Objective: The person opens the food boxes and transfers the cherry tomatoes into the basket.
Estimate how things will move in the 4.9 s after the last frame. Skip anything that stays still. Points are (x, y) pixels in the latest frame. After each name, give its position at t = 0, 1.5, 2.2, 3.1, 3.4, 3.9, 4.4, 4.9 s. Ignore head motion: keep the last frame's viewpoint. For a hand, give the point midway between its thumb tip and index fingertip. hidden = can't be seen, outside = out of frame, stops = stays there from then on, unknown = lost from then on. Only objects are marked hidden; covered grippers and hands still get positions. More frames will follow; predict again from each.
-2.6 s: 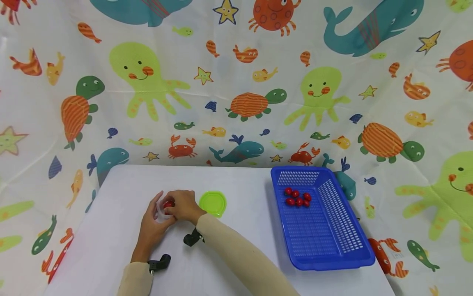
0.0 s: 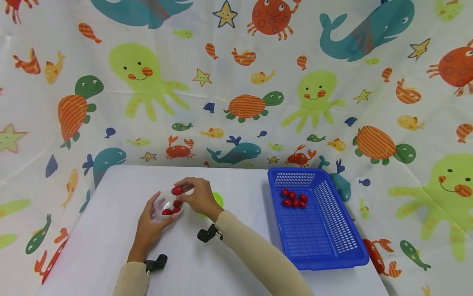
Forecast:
red cherry tomato: (177, 191) (226, 184) (252, 185) (277, 189) (285, 190) (289, 192) (293, 198) (293, 202)
right hand: (170, 191) (221, 184) (247, 185) (272, 190) (279, 190) (286, 193) (289, 200) (289, 204)

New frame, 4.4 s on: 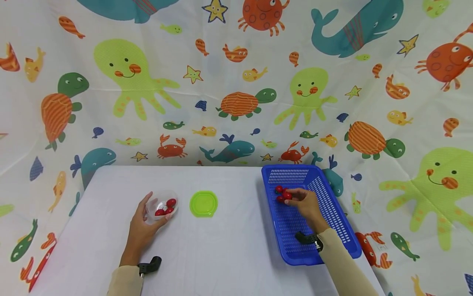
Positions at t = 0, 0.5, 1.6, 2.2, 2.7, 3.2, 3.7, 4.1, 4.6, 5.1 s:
red cherry tomato: (287, 196) (287, 200) (289, 204) (297, 218) stops
right hand: (283, 197) (283, 201) (285, 206) (279, 188) (253, 181) (232, 182) (207, 184) (188, 187) (174, 195) (166, 198)

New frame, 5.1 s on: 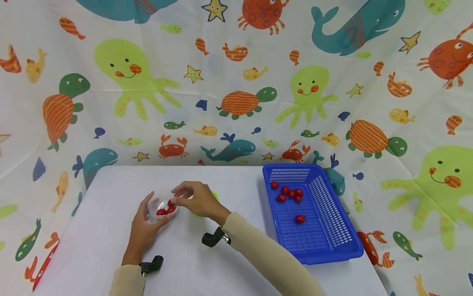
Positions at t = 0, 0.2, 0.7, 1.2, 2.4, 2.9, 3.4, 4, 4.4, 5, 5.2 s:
red cherry tomato: (161, 212) (161, 212) (161, 212) (161, 212) (158, 210) (157, 207) (162, 200) (179, 191) (190, 186) (209, 182) (216, 181)
right hand: (167, 197) (164, 198) (155, 200) (152, 205) (148, 208) (149, 210) (154, 202) (170, 191) (184, 184) (205, 181) (212, 180)

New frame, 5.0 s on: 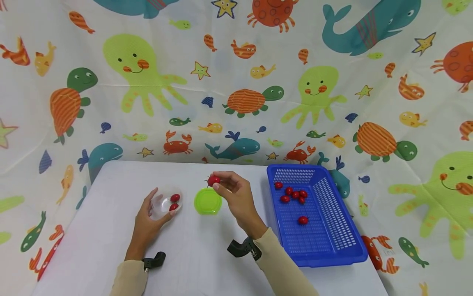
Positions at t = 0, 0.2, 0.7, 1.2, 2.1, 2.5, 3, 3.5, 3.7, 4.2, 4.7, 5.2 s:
red cherry tomato: (214, 181) (221, 180) (241, 182) (260, 185) (293, 187) (302, 186) (310, 187) (315, 187) (315, 188) (314, 188) (307, 193) (298, 199)
right hand: (210, 179) (217, 179) (238, 181) (257, 184) (291, 185) (300, 185) (308, 185) (313, 185) (312, 186) (311, 187) (302, 193) (293, 200)

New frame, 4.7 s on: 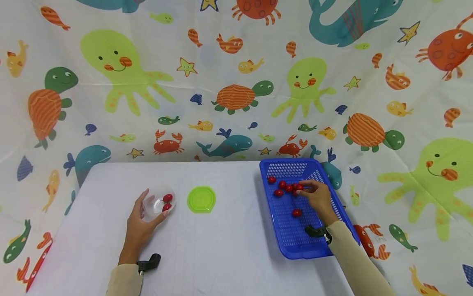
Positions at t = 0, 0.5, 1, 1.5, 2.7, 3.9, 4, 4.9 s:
red cherry tomato: (299, 187) (291, 193) (289, 196) (288, 198) hidden (282, 199) stops
right hand: (295, 187) (286, 194) (285, 197) (284, 198) (263, 180) (198, 183) (194, 185) (168, 195)

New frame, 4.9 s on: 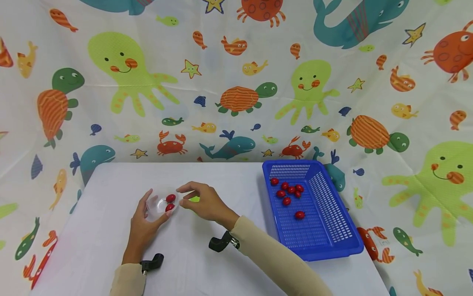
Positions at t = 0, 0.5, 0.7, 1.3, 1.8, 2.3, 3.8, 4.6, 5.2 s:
red cherry tomato: (171, 198) (171, 198) (171, 198) (171, 198) (162, 199) (158, 204) (158, 207) (160, 204) (171, 189)
right hand: (172, 197) (163, 199) (159, 202) (154, 202) (151, 201) (148, 205) (150, 209) (151, 204) (163, 189)

